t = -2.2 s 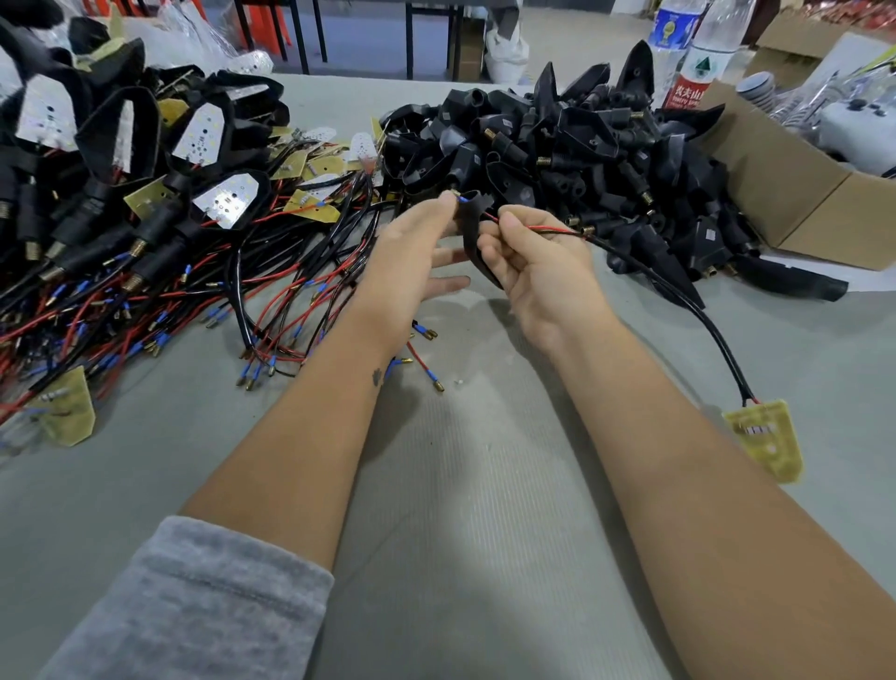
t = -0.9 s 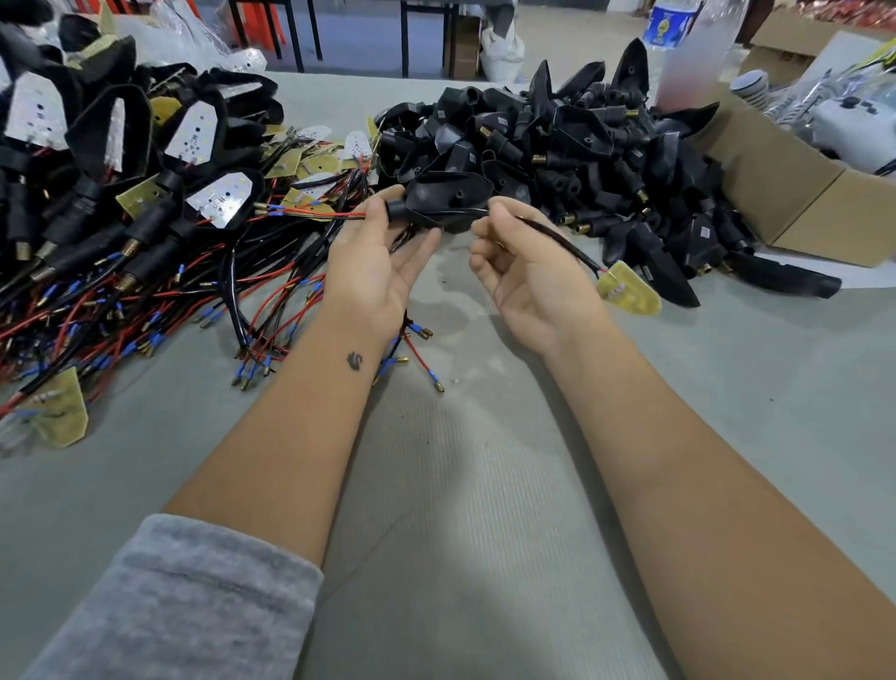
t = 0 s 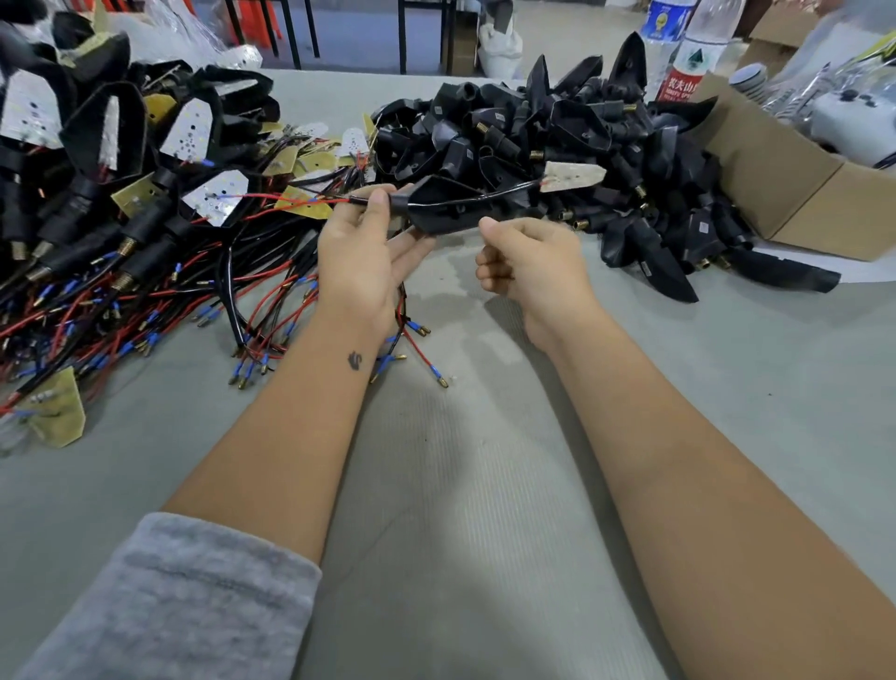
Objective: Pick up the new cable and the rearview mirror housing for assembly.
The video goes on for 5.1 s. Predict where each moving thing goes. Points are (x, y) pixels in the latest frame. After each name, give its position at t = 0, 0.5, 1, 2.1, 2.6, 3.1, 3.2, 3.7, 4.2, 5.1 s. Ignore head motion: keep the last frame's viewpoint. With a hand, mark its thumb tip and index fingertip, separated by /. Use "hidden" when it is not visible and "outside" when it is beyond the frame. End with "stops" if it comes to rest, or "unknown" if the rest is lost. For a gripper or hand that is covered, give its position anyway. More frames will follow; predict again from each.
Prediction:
black mirror housing: (441, 205) (437, 213) (466, 233) (471, 338) (501, 357) (520, 374) (522, 371) (501, 411) (500, 417) (525, 465)
cable with LED board: (406, 205) (373, 217) (341, 181) (491, 198) (466, 235) (405, 268) (405, 268) (390, 316) (389, 337) (428, 340)
left hand: (377, 197)/(395, 195) (374, 202)/(383, 202) (406, 193)/(449, 216) (495, 246)/(504, 293) (404, 202)/(438, 233) (344, 211)/(367, 213) (341, 218)/(363, 216) (369, 236)/(394, 220) (385, 212)/(396, 216) (433, 213)/(450, 217)
right hand: (481, 227)/(483, 245) (564, 222)/(561, 215) (499, 237)/(508, 226) (484, 216)/(471, 234) (461, 236)/(463, 253) (423, 291)/(431, 307) (423, 292)/(435, 311) (502, 254)/(488, 262) (509, 233)/(496, 209) (493, 210)/(486, 219)

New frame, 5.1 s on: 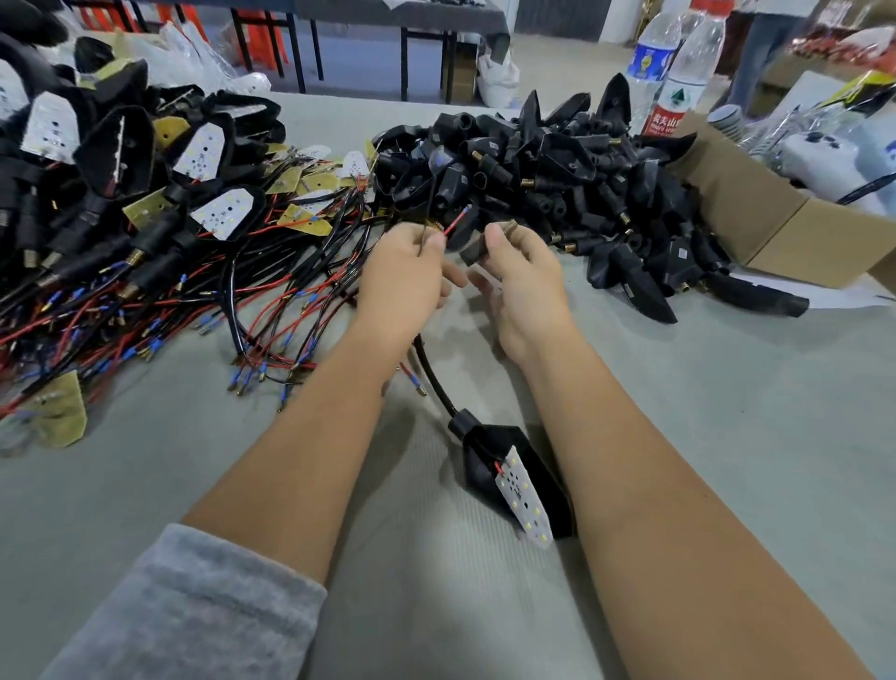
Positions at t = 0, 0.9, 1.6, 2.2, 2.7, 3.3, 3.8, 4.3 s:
black mirror housing: (512, 477) (523, 491) (520, 492) (521, 493) (519, 494) (526, 506) stops
cable with LED board: (421, 353) (407, 372) (404, 367) (400, 369) (399, 361) (407, 368) (419, 365) (422, 365)
black threaded mounting stem: (480, 244) (524, 234) (510, 248) (508, 238) (501, 238) (456, 255) (451, 250) (451, 259)
left hand: (429, 234)/(446, 238) (457, 248)/(468, 250) (442, 242)/(448, 260) (436, 243)/(439, 263) (434, 240)/(436, 255) (437, 238)/(452, 253) (419, 234)/(451, 250) (394, 241)/(413, 220)
right hand: (486, 232)/(479, 241) (542, 229)/(509, 231) (524, 216)/(515, 228) (523, 219)/(519, 219) (518, 223)/(515, 218) (467, 242)/(459, 236) (486, 223)/(455, 223) (478, 244)/(463, 233)

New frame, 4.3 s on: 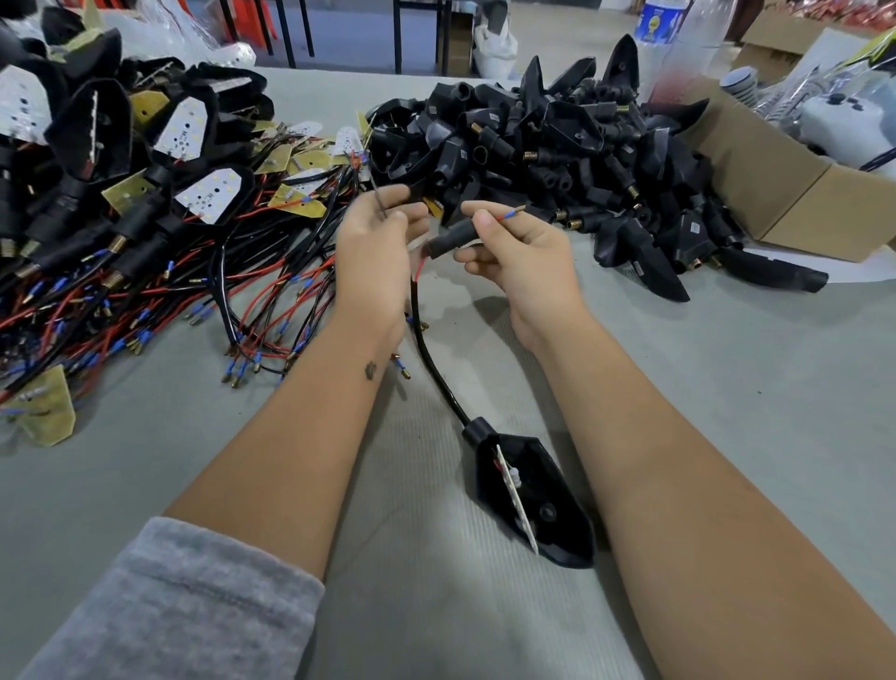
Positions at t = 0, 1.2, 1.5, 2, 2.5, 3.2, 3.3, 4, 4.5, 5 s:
black mirror housing: (533, 496) (536, 498) (537, 504) (539, 504) (540, 507) (536, 503) (536, 504) (543, 517) (545, 511) (533, 490)
cable with LED board: (423, 351) (478, 323) (485, 326) (483, 328) (480, 330) (486, 327) (487, 328) (482, 334) (451, 338) (448, 340)
black threaded mounting stem: (451, 238) (482, 218) (485, 218) (482, 219) (484, 221) (488, 219) (485, 221) (472, 227) (476, 223) (487, 220)
left hand: (391, 220)/(409, 198) (427, 225)/(440, 220) (431, 228)/(439, 227) (448, 232)/(452, 229) (446, 226)/(454, 227) (439, 225)/(460, 231) (444, 233)/(464, 242) (445, 227)/(460, 231) (448, 223)/(454, 232) (456, 237)/(465, 236)
right hand: (479, 221)/(463, 210) (510, 213)/(493, 197) (513, 210)/(499, 193) (510, 210)/(495, 195) (513, 212)/(497, 196) (515, 213)/(503, 196) (512, 214)/(499, 198) (485, 224)/(493, 209) (488, 210)/(485, 215) (505, 192)/(496, 208)

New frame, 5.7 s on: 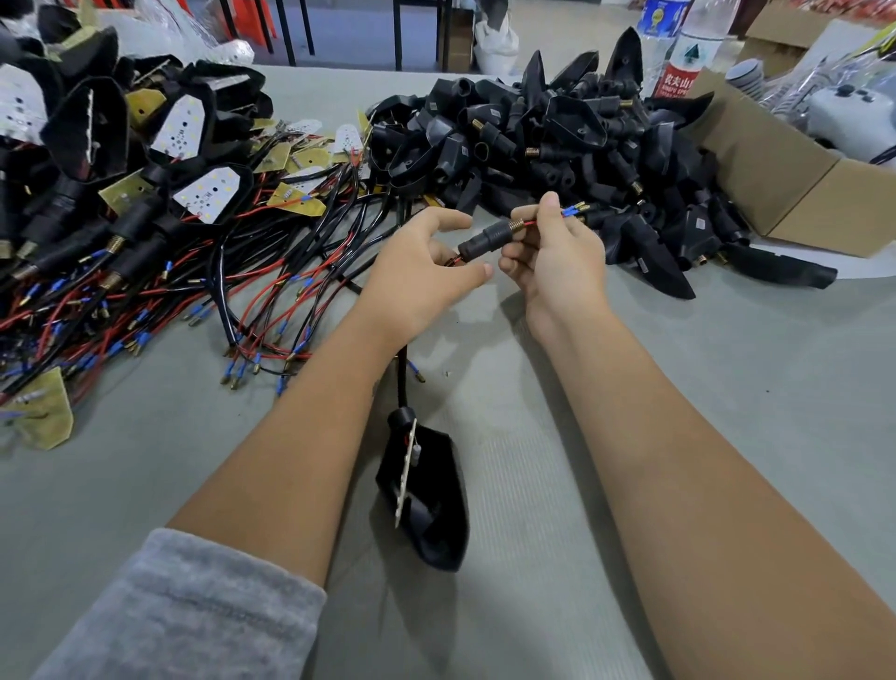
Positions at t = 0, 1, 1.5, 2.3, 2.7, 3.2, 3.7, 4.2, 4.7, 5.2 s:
black mirror housing: (424, 491) (359, 380) (395, 343) (412, 306) (401, 235) (364, 208) (363, 206) (356, 195) (337, 185) (322, 156)
cable with LED board: (403, 351) (455, 243) (455, 192) (556, 199) (565, 203) (541, 202) (534, 218) (533, 216) (495, 244) (377, 315)
black threaded mounting stem: (484, 240) (454, 245) (437, 214) (484, 222) (505, 210) (473, 204) (462, 216) (445, 217) (416, 231) (322, 224)
left hand: (490, 261)/(472, 222) (447, 235)/(441, 276) (428, 212)/(431, 254) (454, 242)/(458, 265) (421, 241)/(410, 217) (377, 219)/(352, 198) (367, 212)/(375, 208) (377, 223)/(320, 178) (348, 211)/(354, 210) (301, 162)/(289, 143)
right hand: (548, 199)/(511, 218) (617, 200)/(577, 196) (515, 207)/(518, 203) (535, 199)/(521, 212) (562, 195)/(555, 208) (535, 201)/(523, 208) (492, 225)/(503, 208) (493, 226)/(496, 220) (452, 257)/(444, 248) (317, 284)/(319, 276)

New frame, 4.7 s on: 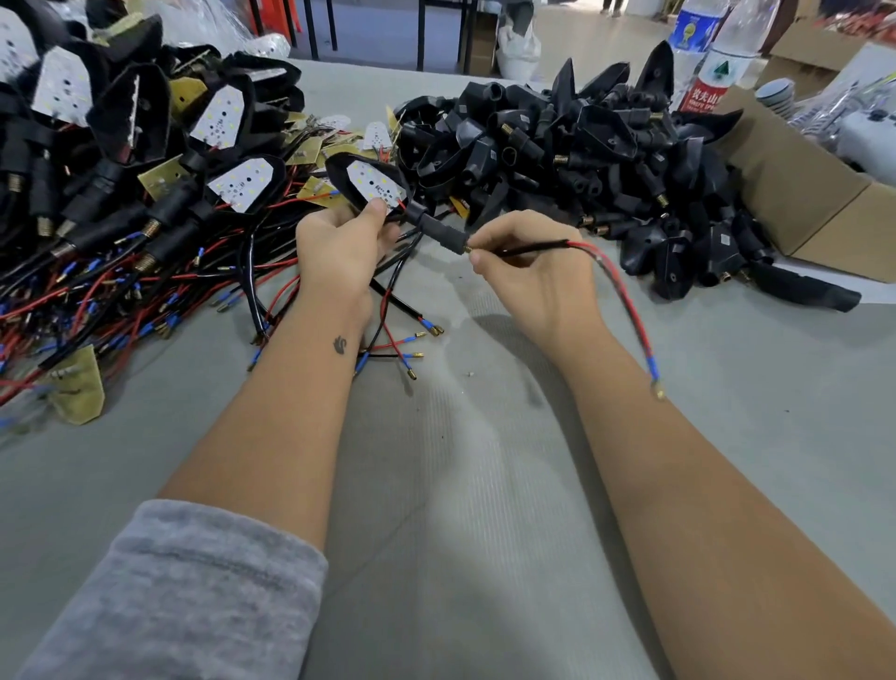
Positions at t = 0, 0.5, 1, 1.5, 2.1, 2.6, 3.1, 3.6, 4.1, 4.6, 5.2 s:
black mirror housing: (368, 182) (355, 153) (105, 70) (83, 75) stops
cable with LED board: (521, 250) (400, 313) (64, 274) (73, 267) stops
black threaded mounting stem: (444, 233) (355, 221) (93, 171) (79, 178) stops
cable with LED board: hidden hidden hidden hidden (341, 210) (476, 202) (484, 227) (605, 228) (570, 226) (586, 220) (635, 213)
black mirror housing: hidden hidden hidden hidden hidden hidden hidden hidden (575, 248) (449, 243) (449, 260)
left hand: (377, 209)/(383, 208) (336, 158)/(325, 139) (69, 67)/(61, 38) (280, 127)/(308, 119) (376, 225)/(361, 218) (459, 214)/(469, 216) (430, 180)/(434, 228) (494, 253)/(496, 274) (439, 217)/(430, 246) (473, 226)/(484, 233) (438, 224)/(453, 205)
right hand: (479, 260)/(471, 251) (348, 280)/(349, 272) (78, 269)/(32, 218) (369, 267)/(351, 265) (454, 269)/(439, 276) (479, 224)/(479, 214) (517, 212)/(508, 214) (661, 196)/(650, 218) (593, 204)/(596, 227) (504, 214)/(486, 218) (509, 218)/(494, 232)

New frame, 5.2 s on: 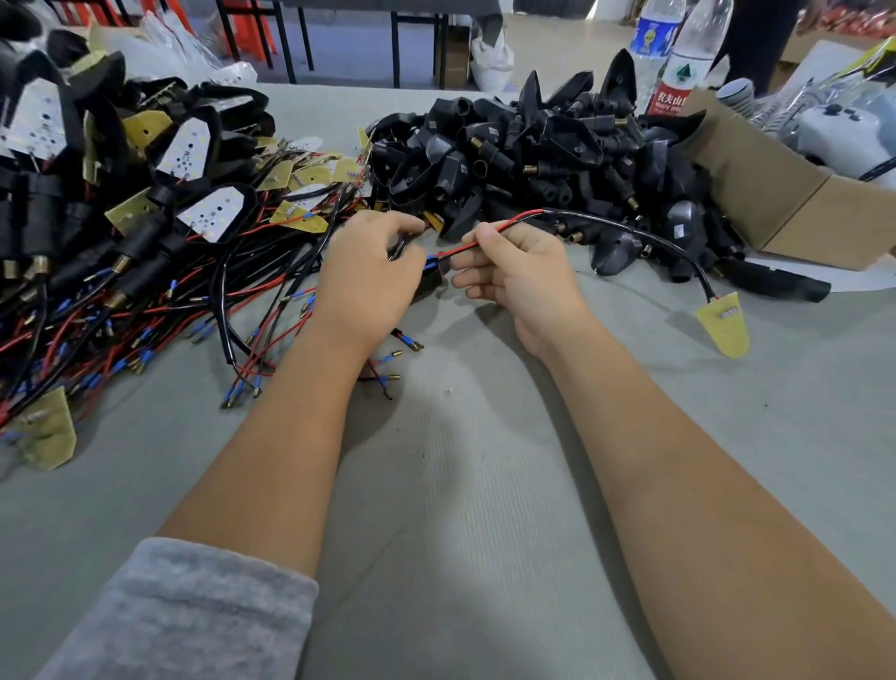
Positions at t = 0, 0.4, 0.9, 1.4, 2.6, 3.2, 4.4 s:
cable with LED board: (602, 220) (612, 220) (624, 223) (612, 241) (601, 262) (567, 265) (450, 227)
black mirror housing: (424, 276) (436, 299) (473, 285) (458, 279) (469, 226) (463, 218) (469, 231)
left hand: (411, 241)/(425, 221) (415, 248)/(432, 235) (467, 304)/(455, 207) (460, 289)/(447, 234) (438, 257)/(419, 202) (420, 214)/(442, 204) (433, 224)/(442, 207)
right hand: (480, 231)/(466, 246) (482, 251)/(481, 246) (497, 230)/(491, 230) (493, 235)/(478, 235) (466, 241)/(458, 240) (466, 227)/(462, 218) (483, 214)/(480, 241)

